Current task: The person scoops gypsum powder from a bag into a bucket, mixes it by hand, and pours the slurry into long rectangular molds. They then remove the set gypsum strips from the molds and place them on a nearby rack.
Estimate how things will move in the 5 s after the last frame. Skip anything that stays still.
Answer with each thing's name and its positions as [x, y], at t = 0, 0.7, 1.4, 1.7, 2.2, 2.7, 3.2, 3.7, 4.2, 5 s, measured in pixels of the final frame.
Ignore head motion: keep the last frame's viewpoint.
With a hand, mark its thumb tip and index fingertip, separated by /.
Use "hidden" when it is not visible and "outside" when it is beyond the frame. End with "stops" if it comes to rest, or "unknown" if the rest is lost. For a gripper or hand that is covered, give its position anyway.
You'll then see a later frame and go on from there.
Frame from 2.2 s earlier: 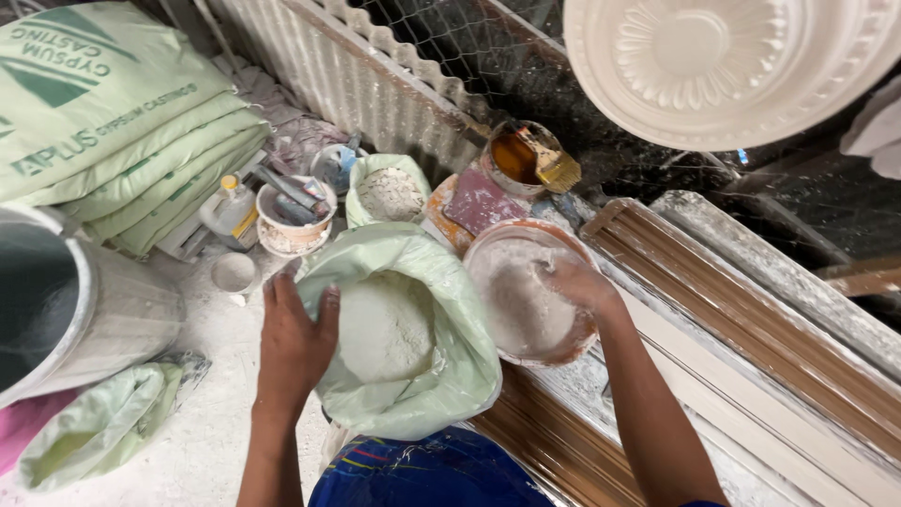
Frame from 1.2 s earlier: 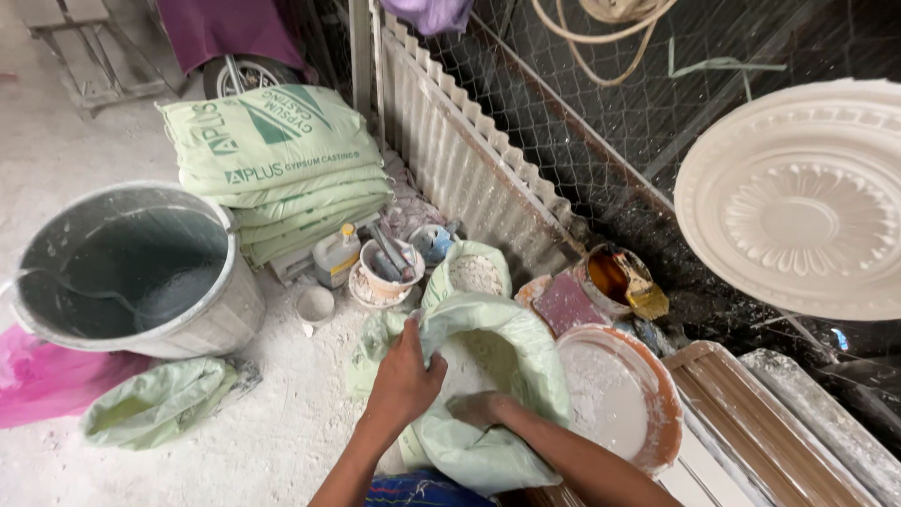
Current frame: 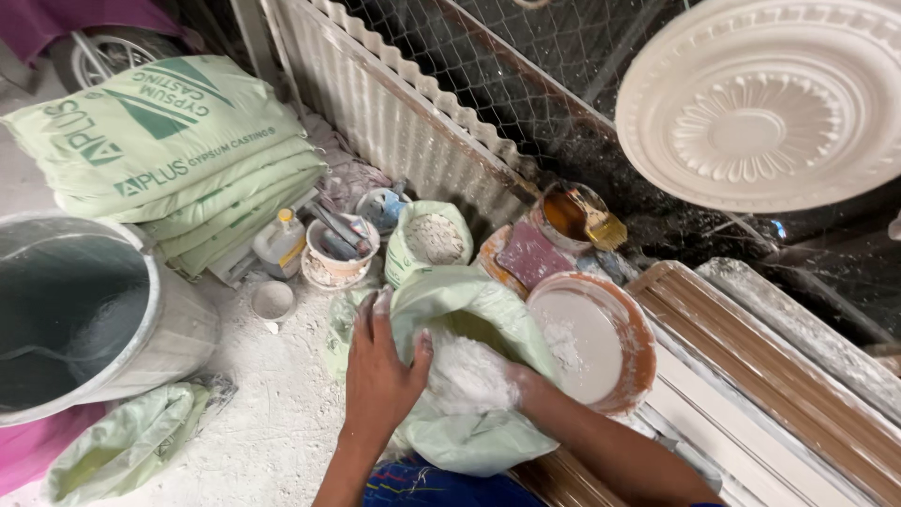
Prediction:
open green bag of gypsum powder: [469, 369] [473, 373] [490, 370] [488, 367] [459, 371] [461, 370] [461, 372] [463, 364] [465, 365] [474, 370]
left hand: [427, 338]/[387, 292] [448, 292]/[424, 256] [449, 289]/[421, 257] [442, 294]/[420, 257] [408, 327]/[388, 302] [404, 327]/[386, 298] [406, 323]/[392, 298] [414, 314]/[395, 284] [423, 300]/[408, 274] [425, 296]/[407, 277]
right hand: [433, 393]/[432, 380] [479, 375]/[481, 362] [582, 334]/[574, 335] [586, 330]/[592, 334] [443, 383]/[431, 366] [420, 391]/[418, 382] [417, 389]/[414, 386] [441, 413]/[437, 410] [431, 397]/[432, 386] [592, 325]/[579, 325]

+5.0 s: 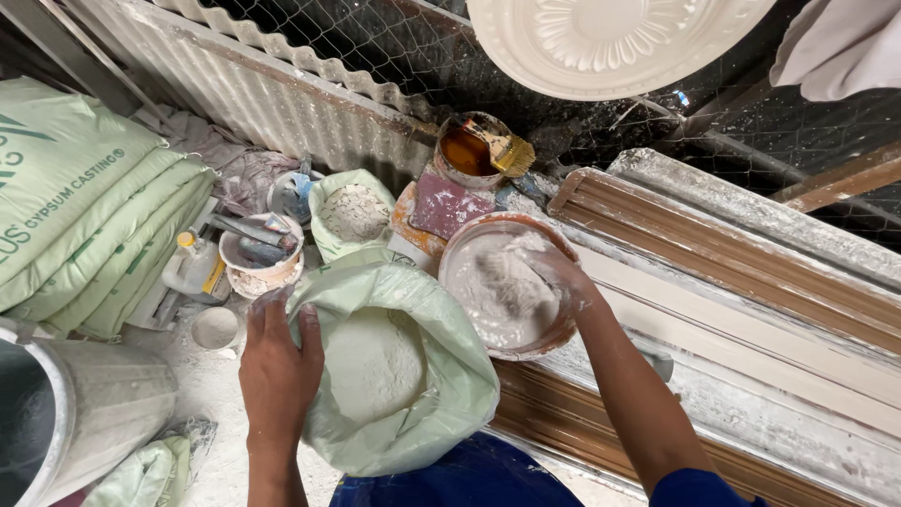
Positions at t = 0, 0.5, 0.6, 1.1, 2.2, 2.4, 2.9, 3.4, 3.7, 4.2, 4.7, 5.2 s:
open green bag of gypsum powder: [390, 363] [390, 364] [391, 364] [377, 366] [377, 367] [379, 368] [370, 364] [376, 369] [390, 363] [392, 364] [393, 364] [386, 371]
left hand: [308, 308]/[284, 293] [308, 310]/[286, 295] [309, 311]/[286, 296] [302, 334]/[276, 315] [302, 339]/[276, 318] [302, 337]/[274, 315] [302, 334]/[270, 313] [291, 314]/[267, 302] [292, 311]/[268, 298] [296, 313]/[272, 298] [299, 317]/[279, 304] [314, 329]/[288, 313]
right hand: [522, 254]/[512, 256] [505, 271]/[503, 276] [495, 281]/[495, 284] [354, 343]/[353, 332] [359, 354]/[352, 344] [384, 392]/[378, 389] [370, 383]/[361, 374] [403, 375]/[394, 373] [485, 295]/[479, 286] [524, 264]/[517, 261] [501, 292]/[486, 285] [368, 369]/[386, 348]

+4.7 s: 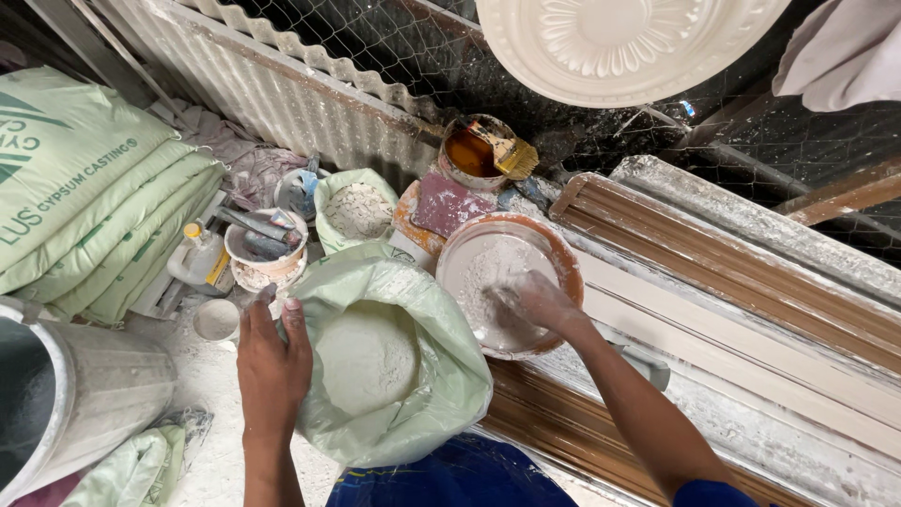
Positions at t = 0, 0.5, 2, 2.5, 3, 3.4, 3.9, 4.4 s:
left hand: [292, 302]/[273, 289] [307, 316]/[282, 299] [305, 316]/[289, 288] [305, 314]/[289, 289] [308, 315]/[288, 289] [308, 316]/[283, 293] [313, 331]/[274, 306] [314, 332]/[278, 304]
right hand: [497, 291]/[482, 284] [362, 363]/[381, 343] [393, 341]/[395, 315] [512, 259]/[513, 263] [492, 293]/[497, 304] [488, 274]/[497, 259] [351, 383]/[358, 358] [350, 379]/[357, 365]

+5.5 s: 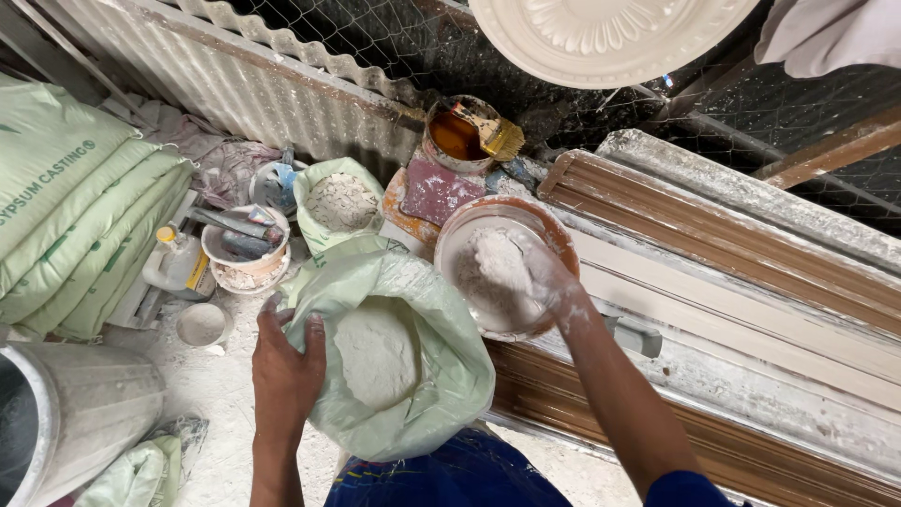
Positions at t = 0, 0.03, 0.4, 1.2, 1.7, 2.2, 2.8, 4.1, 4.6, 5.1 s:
open green bag of gypsum powder: [390, 352] [390, 352] [392, 350] [398, 326] [319, 426] outside outside [204, 478] stops
left hand: [316, 320]/[277, 297] [316, 320]/[278, 297] [316, 329]/[275, 310] [348, 423]/[330, 386] outside outside outside [252, 427]/[243, 409] [423, 313]/[418, 299] [406, 301]/[402, 289]
right hand: [504, 245]/[489, 253] [508, 242]/[494, 250] [513, 247]/[511, 245] [421, 237]/[426, 207] [331, 316]/[302, 295] [222, 448]/[198, 430] [223, 460]/[217, 448] [307, 460]/[301, 437] [515, 273]/[509, 259] [481, 306]/[481, 302]

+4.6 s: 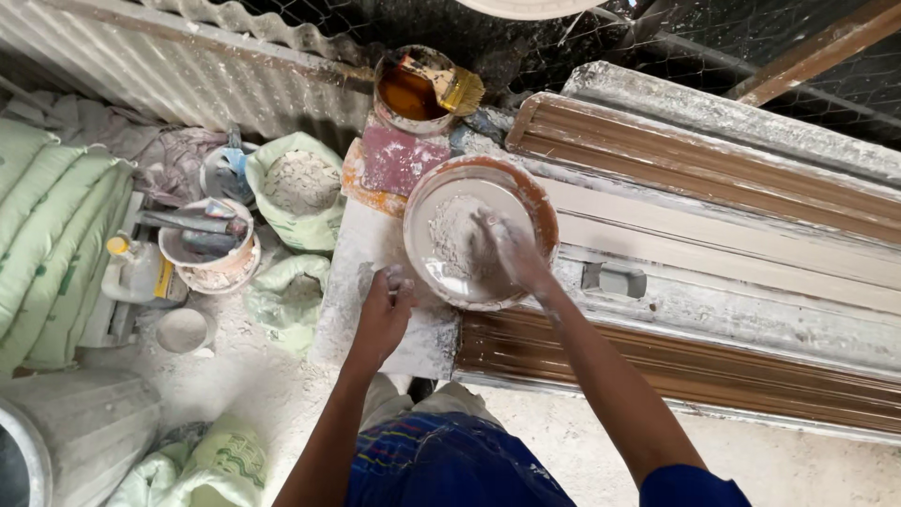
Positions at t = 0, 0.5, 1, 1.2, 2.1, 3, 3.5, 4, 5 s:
orange mixing bucket: [480, 232] [480, 232] [480, 232] [481, 226] [417, 256] [404, 226] [404, 226] hidden hidden
left hand: [406, 286]/[399, 272] [387, 276]/[380, 264] [407, 270]/[399, 255] [423, 264]/[413, 265] [352, 248]/[343, 264] [195, 457]/[168, 465] outside [28, 485]/outside [108, 413]/[106, 424]
right hand: [497, 228]/[488, 215] [466, 268]/[465, 263] [507, 210]/[503, 204] [513, 202]/[504, 197] [482, 217]/[494, 227] [306, 253]/[296, 238] [5, 490]/outside outside [109, 412]/[98, 411]

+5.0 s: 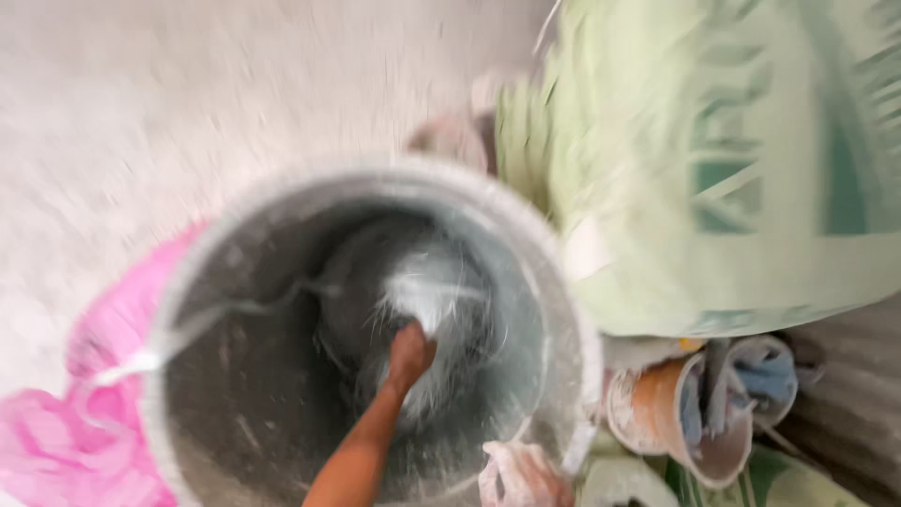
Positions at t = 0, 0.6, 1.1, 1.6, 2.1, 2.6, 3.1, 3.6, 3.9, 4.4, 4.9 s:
bunch of white fiberglass strands: [427, 293] [407, 334] [427, 354] [437, 390] [411, 403] [437, 434] [454, 447] outside [414, 448] [408, 436] hidden
left hand: [438, 337]/[423, 333] [395, 432]/[385, 420] [388, 471]/[373, 438] [410, 462]/[381, 431] [378, 472]/[359, 428] [398, 503]/[375, 457] outside/[408, 469] outside/[395, 463] [386, 504]/[402, 459] [430, 481]/[382, 433] outside
right hand: [497, 453]/[497, 439] [493, 436]/[495, 426] [496, 439]/[497, 425] [495, 435]/[503, 410] [494, 435]/[506, 412] [495, 430]/[507, 402] [475, 445]/[477, 396] [532, 497]/[522, 460] [503, 489]/[494, 449] outside/[508, 450] outside

